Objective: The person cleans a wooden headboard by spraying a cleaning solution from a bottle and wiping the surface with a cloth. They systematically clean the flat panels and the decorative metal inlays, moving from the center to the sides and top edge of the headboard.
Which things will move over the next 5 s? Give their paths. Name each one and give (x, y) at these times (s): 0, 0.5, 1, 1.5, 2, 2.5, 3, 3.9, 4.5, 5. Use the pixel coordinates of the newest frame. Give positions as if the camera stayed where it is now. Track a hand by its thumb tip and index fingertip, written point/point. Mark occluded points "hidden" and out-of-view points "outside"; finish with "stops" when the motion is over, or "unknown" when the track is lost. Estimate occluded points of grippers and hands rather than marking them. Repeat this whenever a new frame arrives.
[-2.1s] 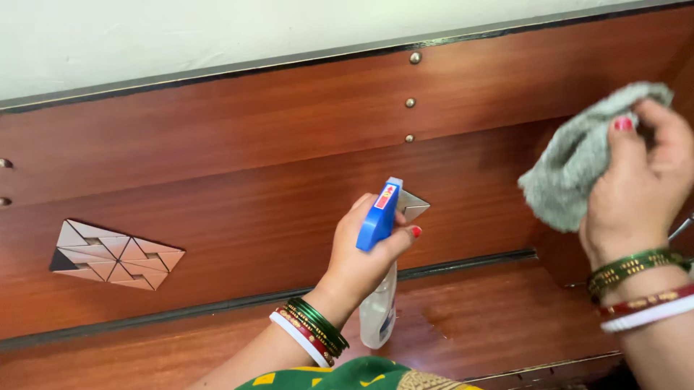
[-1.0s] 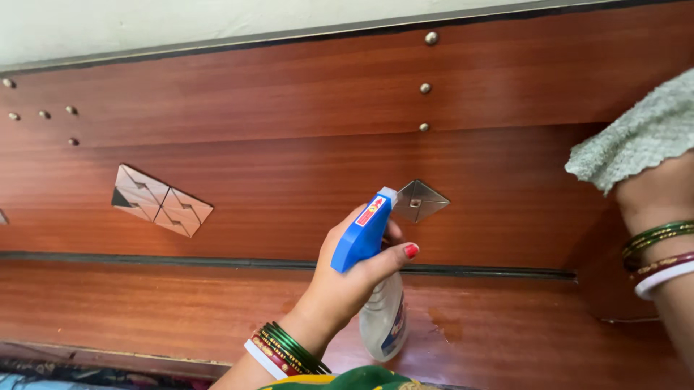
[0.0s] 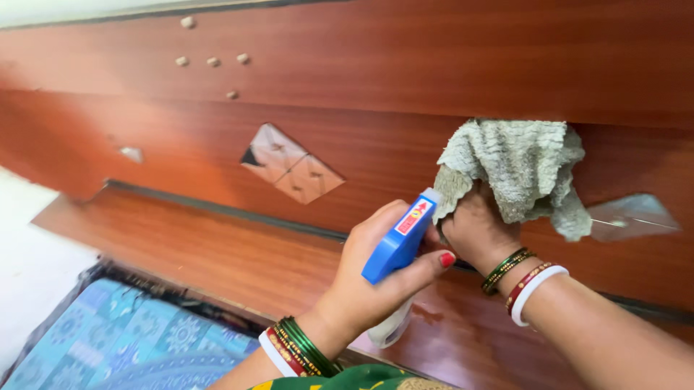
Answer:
spray bottle with blue nozzle: (393, 319) (390, 312) (412, 305) (409, 311) (412, 318) (413, 307) (430, 310) (344, 299) (330, 285) (376, 295)
grey-green cleaning cloth: (515, 168) (481, 162) (674, 177) (670, 188) (559, 204) (633, 244) (607, 312) (452, 279) (419, 306) (558, 300)
left hand: (448, 262)/(432, 241) (447, 252)/(429, 241) (466, 256)/(450, 242) (477, 260)/(461, 244) (478, 271)/(472, 251) (471, 260)/(459, 244) (482, 260)/(471, 245) (380, 246)/(370, 225) (367, 233)/(360, 222) (416, 248)/(406, 236)
right hand: (438, 208)/(449, 188) (451, 199)/(458, 175) (647, 200)/(658, 183) (661, 211)/outside (491, 227)/(516, 194) (575, 272)/(597, 241) (596, 320)/(617, 292) (403, 318)/(411, 278) (397, 353)/(390, 324) (525, 330)/(526, 303)

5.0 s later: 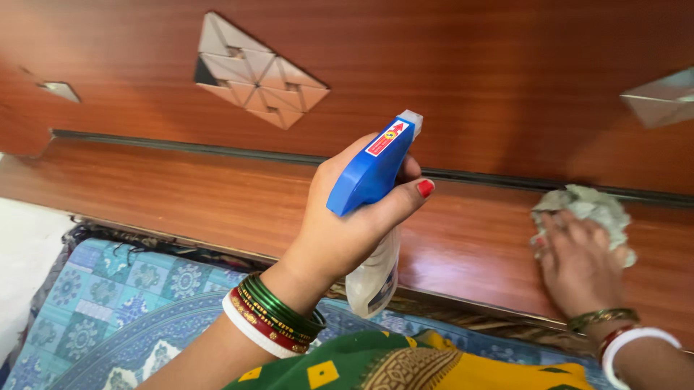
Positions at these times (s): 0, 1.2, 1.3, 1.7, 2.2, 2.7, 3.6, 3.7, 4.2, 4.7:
spray bottle with blue nozzle: (377, 255) (415, 278) (397, 281) (296, 281) (290, 275) (378, 274) (392, 277) (381, 276) (306, 265) (260, 273)
grey-green cleaning cloth: (583, 211) (565, 224) (529, 222) (428, 205) (399, 246) (550, 268) (665, 199) (671, 201) (587, 224) (445, 191)
left hand: (425, 190)/(411, 174) (463, 212)/(446, 189) (448, 213)/(434, 189) (355, 205)/(349, 188) (360, 234)/(352, 228) (455, 250)/(439, 245) (474, 240)/(458, 231) (460, 235)/(445, 228) (368, 213)/(356, 210) (317, 210)/(307, 207)
right hand: (544, 247)/(546, 218) (507, 239)/(511, 215) (469, 240)/(473, 211) (372, 231)/(373, 217) (361, 292)/(348, 262) (516, 304)/(512, 265) (623, 207)/(646, 204) (628, 207)/(654, 205) (529, 222)/(549, 208) (397, 201)/(398, 172)

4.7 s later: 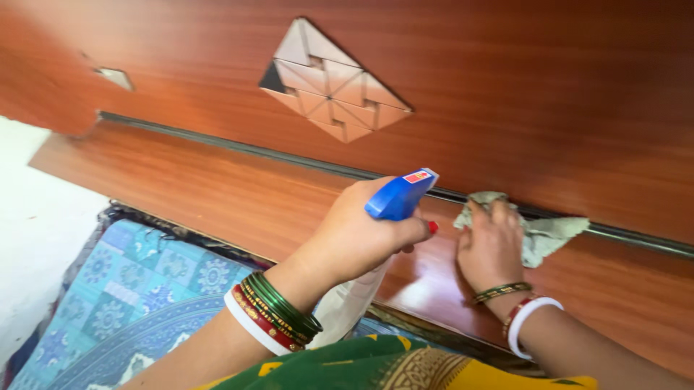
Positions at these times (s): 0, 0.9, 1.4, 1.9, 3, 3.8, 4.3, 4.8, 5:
spray bottle with blue nozzle: (359, 286) (415, 281) (461, 294) (471, 286) (483, 299) (498, 304) (486, 298) (475, 294) (473, 290)
grey-green cleaning cloth: (524, 227) (608, 241) outside (679, 243) outside outside outside outside (686, 199)
left hand: (431, 228)/(414, 223) (503, 230)/(478, 227) (561, 253)/(536, 241) (565, 253)/(545, 240) (586, 266)/(565, 251) (605, 260)/(589, 238) (582, 252)/(561, 241) (564, 242)/(546, 232) (562, 237)/(548, 228)
right hand: (468, 231)/(472, 201) (571, 262)/(560, 235) outside outside outside outside outside outside outside

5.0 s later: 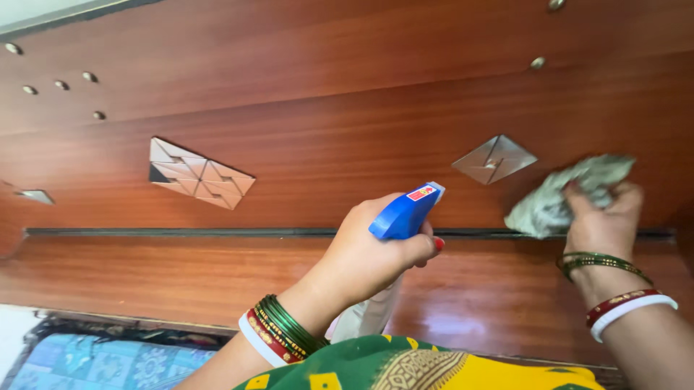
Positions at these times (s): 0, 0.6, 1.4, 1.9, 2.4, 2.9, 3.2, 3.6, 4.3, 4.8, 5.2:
spray bottle with blue nozzle: (375, 301) (374, 302) (362, 297) (368, 302) (348, 295) (330, 279) (312, 266) (306, 255) (367, 279) (411, 297) (392, 276)
grey-green cleaning cloth: (562, 195) (585, 165) (596, 166) (536, 153) (591, 140) (577, 165) (612, 198) (491, 214) (515, 210) (567, 171) (557, 152)
left hand: (434, 243)/(425, 238) (429, 244)/(419, 242) (418, 239)/(406, 237) (426, 239)/(414, 237) (413, 238)/(401, 235) (401, 233)/(391, 228) (384, 233)/(375, 227) (376, 233)/(372, 224) (430, 234)/(424, 232) (453, 235)/(449, 237) (446, 223)/(439, 225)
right hand: (569, 186)/(606, 175) (607, 142)/(636, 138) (580, 170)/(597, 162) (490, 175)/(488, 168) (573, 152)/(591, 139) (543, 186)/(557, 172) (605, 211)/(640, 190) (518, 198)/(520, 194) (545, 191)/(550, 193) (589, 144)/(603, 134) (526, 177)/(532, 152)

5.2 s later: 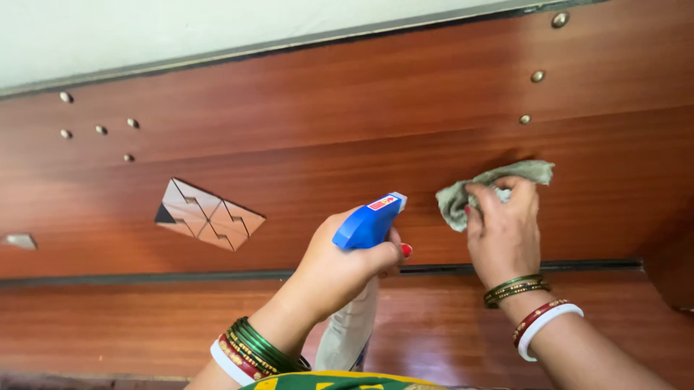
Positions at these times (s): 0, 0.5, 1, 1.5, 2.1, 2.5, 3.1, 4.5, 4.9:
spray bottle with blue nozzle: (358, 301) (322, 278) (314, 277) (307, 267) (287, 279) (275, 280) (273, 287) (263, 299) (241, 281)
grey-green cleaning cloth: (488, 190) (478, 260) (457, 248) (419, 222) (466, 172) (390, 166) (456, 168) (331, 267) (383, 230)
left hand: (400, 250)/(395, 253) (378, 233)/(371, 231) (367, 230)/(362, 229) (355, 224)/(352, 224) (332, 229)/(327, 227) (314, 233)/(311, 231) (311, 231)/(307, 231) (296, 286)/(332, 212) (266, 264)/(302, 224)
right hand: (467, 211)/(469, 191) (492, 235)/(500, 230) (483, 232)/(483, 225) (451, 204)/(455, 201) (484, 166)/(502, 147) (379, 195)/(373, 169) (432, 186)/(453, 164) (357, 235)/(342, 225) (412, 200)/(409, 190)

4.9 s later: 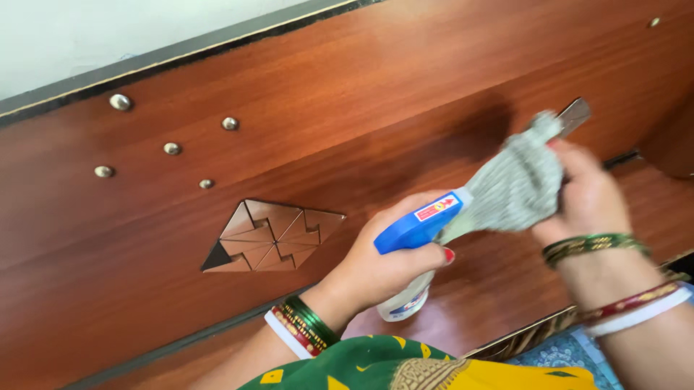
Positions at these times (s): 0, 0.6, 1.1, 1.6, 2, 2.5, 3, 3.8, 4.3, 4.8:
spray bottle with blue nozzle: (413, 286) (315, 278) (292, 288) (271, 317) (245, 311) (257, 295) (257, 299) (293, 290) (305, 283) (302, 283)
grey-green cleaning cloth: (515, 184) (371, 180) (425, 129) (234, 166) (315, 208) (420, 105) (296, 143) (417, 165) (451, 177) (408, 182)
left hand: (445, 258)/(453, 202) (327, 239)/(332, 210) (286, 246)/(285, 207) (265, 271)/(257, 241) (238, 268)/(236, 230) (261, 251)/(258, 227) (265, 254)/(265, 229) (306, 245)/(305, 226) (313, 237)/(310, 222) (308, 236)/(304, 211)
right hand: (549, 143)/(539, 134) (368, 186)/(371, 175) (431, 119)/(434, 104) (238, 141)/(229, 140) (309, 175)/(314, 177) (416, 122)/(427, 98) (296, 168)/(289, 120) (411, 177)/(430, 149) (472, 142)/(483, 130) (416, 161)/(416, 149)

